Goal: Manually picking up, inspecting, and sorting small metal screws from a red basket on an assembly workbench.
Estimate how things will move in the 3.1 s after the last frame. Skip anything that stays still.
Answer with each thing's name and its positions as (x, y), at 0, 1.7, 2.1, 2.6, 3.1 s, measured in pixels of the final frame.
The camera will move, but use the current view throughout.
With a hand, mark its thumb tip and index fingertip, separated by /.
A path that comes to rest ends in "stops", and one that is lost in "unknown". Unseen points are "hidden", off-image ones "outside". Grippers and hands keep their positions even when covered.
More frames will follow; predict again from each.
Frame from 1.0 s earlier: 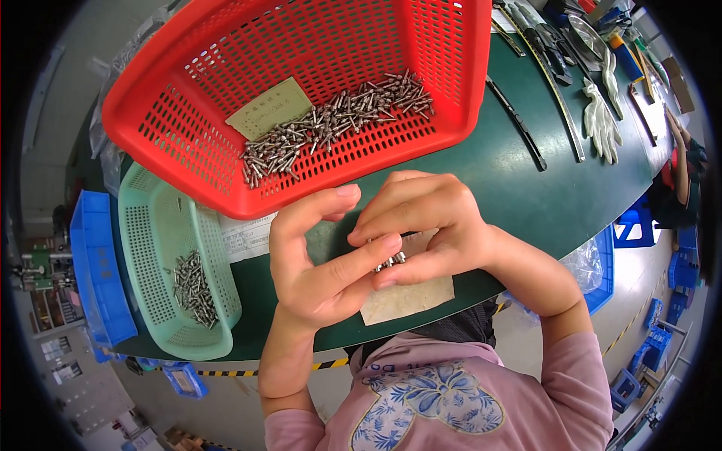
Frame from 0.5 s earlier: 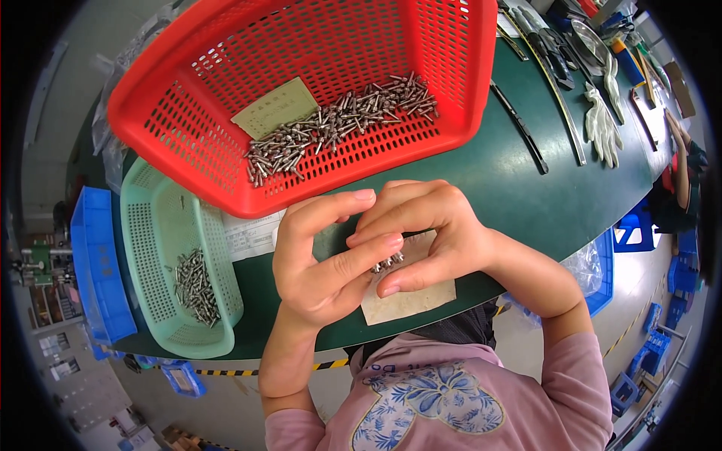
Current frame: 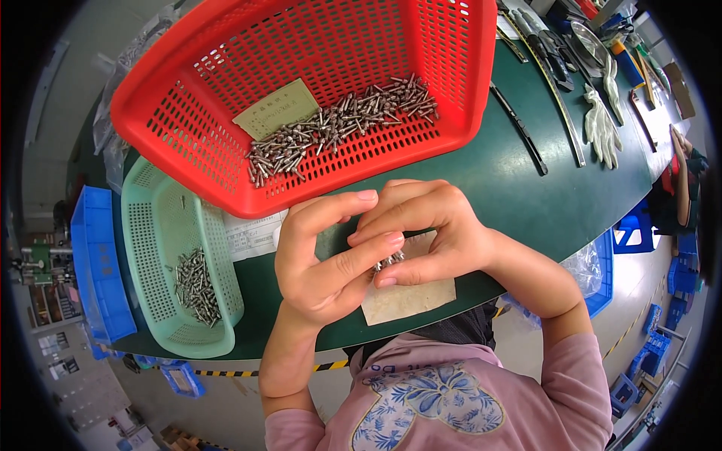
small bunch of metal screws: (389, 260) (364, 222) (364, 225) (369, 213) (197, 248)
left hand: (382, 255)/(396, 234) (375, 236)/(378, 227) (374, 236)/(375, 223) (378, 227)/(382, 223) (209, 257)/(200, 249)

